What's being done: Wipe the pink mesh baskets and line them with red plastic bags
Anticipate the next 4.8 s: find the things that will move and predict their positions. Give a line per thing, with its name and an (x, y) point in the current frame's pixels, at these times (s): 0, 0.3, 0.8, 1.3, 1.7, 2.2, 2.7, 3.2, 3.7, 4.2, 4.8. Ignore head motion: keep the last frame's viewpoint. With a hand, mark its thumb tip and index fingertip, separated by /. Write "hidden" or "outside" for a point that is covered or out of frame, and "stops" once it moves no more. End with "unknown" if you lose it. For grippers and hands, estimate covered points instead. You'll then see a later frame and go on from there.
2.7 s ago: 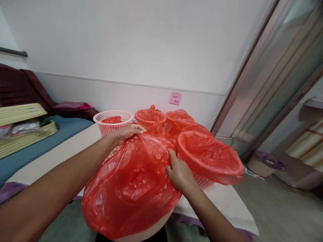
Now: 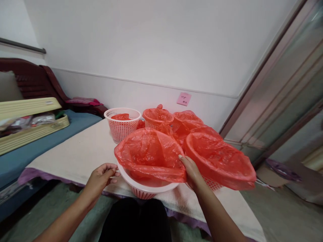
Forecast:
red plastic bag: (150, 157) (149, 155) (150, 157) (147, 158) (148, 160) (147, 163) (147, 162) (146, 163) (148, 164) (147, 164) (150, 164)
left hand: (116, 165)/(116, 167) (128, 179)/(132, 162) (138, 184)/(141, 163) (122, 178)/(125, 174) (112, 157)/(116, 161) (111, 150)/(112, 148) (110, 156)/(114, 155) (129, 195)/(131, 186) (129, 176)/(130, 187) (117, 178)/(116, 182) (128, 184)/(131, 181)
right hand: (179, 155)/(174, 157) (180, 154)/(175, 157) (179, 177)/(179, 167) (177, 181)/(174, 172) (177, 183)/(173, 177) (175, 189)/(172, 185) (175, 187)/(172, 182) (167, 196)/(164, 186) (164, 200)/(160, 191) (165, 197)/(162, 188) (164, 194)/(160, 182)

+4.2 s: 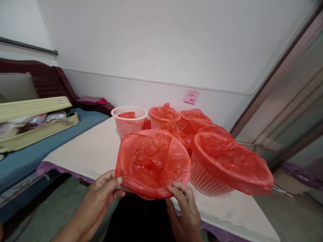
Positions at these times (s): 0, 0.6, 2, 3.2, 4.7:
left hand: (125, 175)/(123, 179) (135, 181)/(138, 178) (128, 159)/(135, 155) (118, 164)/(115, 171) (132, 187)/(126, 177)
right hand: (172, 197)/(169, 187) (171, 194)/(167, 181) (157, 190)/(161, 176) (158, 198)/(151, 193) (158, 199)/(151, 192)

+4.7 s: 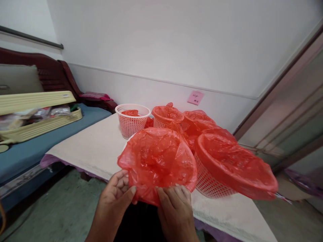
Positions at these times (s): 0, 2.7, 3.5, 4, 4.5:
pink mesh basket: (159, 171) (156, 184) (155, 191) (155, 199) (155, 191)
red plastic bag: (158, 163) (156, 180) (155, 187) (155, 195) (155, 187)
left hand: (139, 183)/(132, 173) (122, 166)/(119, 154) (117, 189)/(113, 172) (117, 197)/(110, 181) (116, 189)/(113, 175)

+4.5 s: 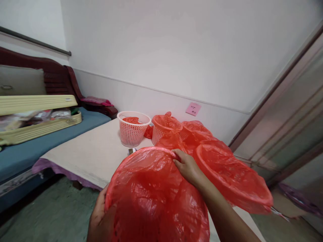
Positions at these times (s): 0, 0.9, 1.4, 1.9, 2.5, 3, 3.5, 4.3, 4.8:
pink mesh basket: (156, 202) (154, 200) (154, 200) (154, 196) (154, 194) (153, 186) (152, 173) (154, 174) (156, 171)
red plastic bag: (156, 198) (154, 196) (154, 197) (154, 193) (154, 192) (153, 183) (151, 169) (155, 165) (156, 165)
left hand: (118, 198)/(114, 183) (137, 152)/(139, 153) (137, 152)/(135, 155) (126, 152)/(126, 157) (138, 148)/(136, 155) (135, 146)/(132, 152) (134, 141)/(132, 147) (137, 141)/(137, 146) (137, 141)/(137, 145)
right hand: (175, 159)/(169, 156) (176, 163)/(177, 163) (176, 162)/(177, 162) (176, 159)/(176, 159) (173, 153)/(175, 156) (184, 166)/(181, 167) (185, 164)/(182, 162) (185, 181)/(183, 176) (193, 162)/(190, 156)

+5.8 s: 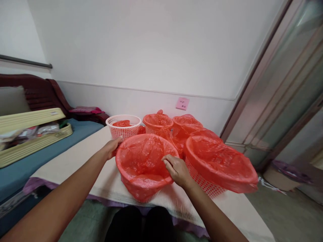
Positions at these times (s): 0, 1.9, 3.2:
left hand: (125, 137)/(128, 140) (117, 163)/(121, 156) (130, 171)/(129, 162)

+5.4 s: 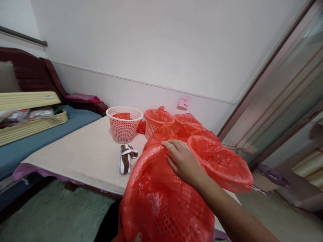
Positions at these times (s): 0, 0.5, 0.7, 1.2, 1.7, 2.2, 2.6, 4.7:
pink mesh basket: (166, 203) (164, 204) (156, 202) (153, 197) (148, 193) (146, 180) (147, 167) (146, 169)
red plastic bag: (166, 198) (164, 198) (156, 197) (154, 192) (148, 189) (146, 179) (147, 163) (148, 155)
right hand: (170, 153)/(163, 146) (159, 148)/(160, 151) (153, 148)/(151, 150) (145, 146)/(144, 147) (140, 142)/(140, 143) (151, 136)/(151, 125) (169, 144)/(166, 140) (166, 140)/(167, 142)

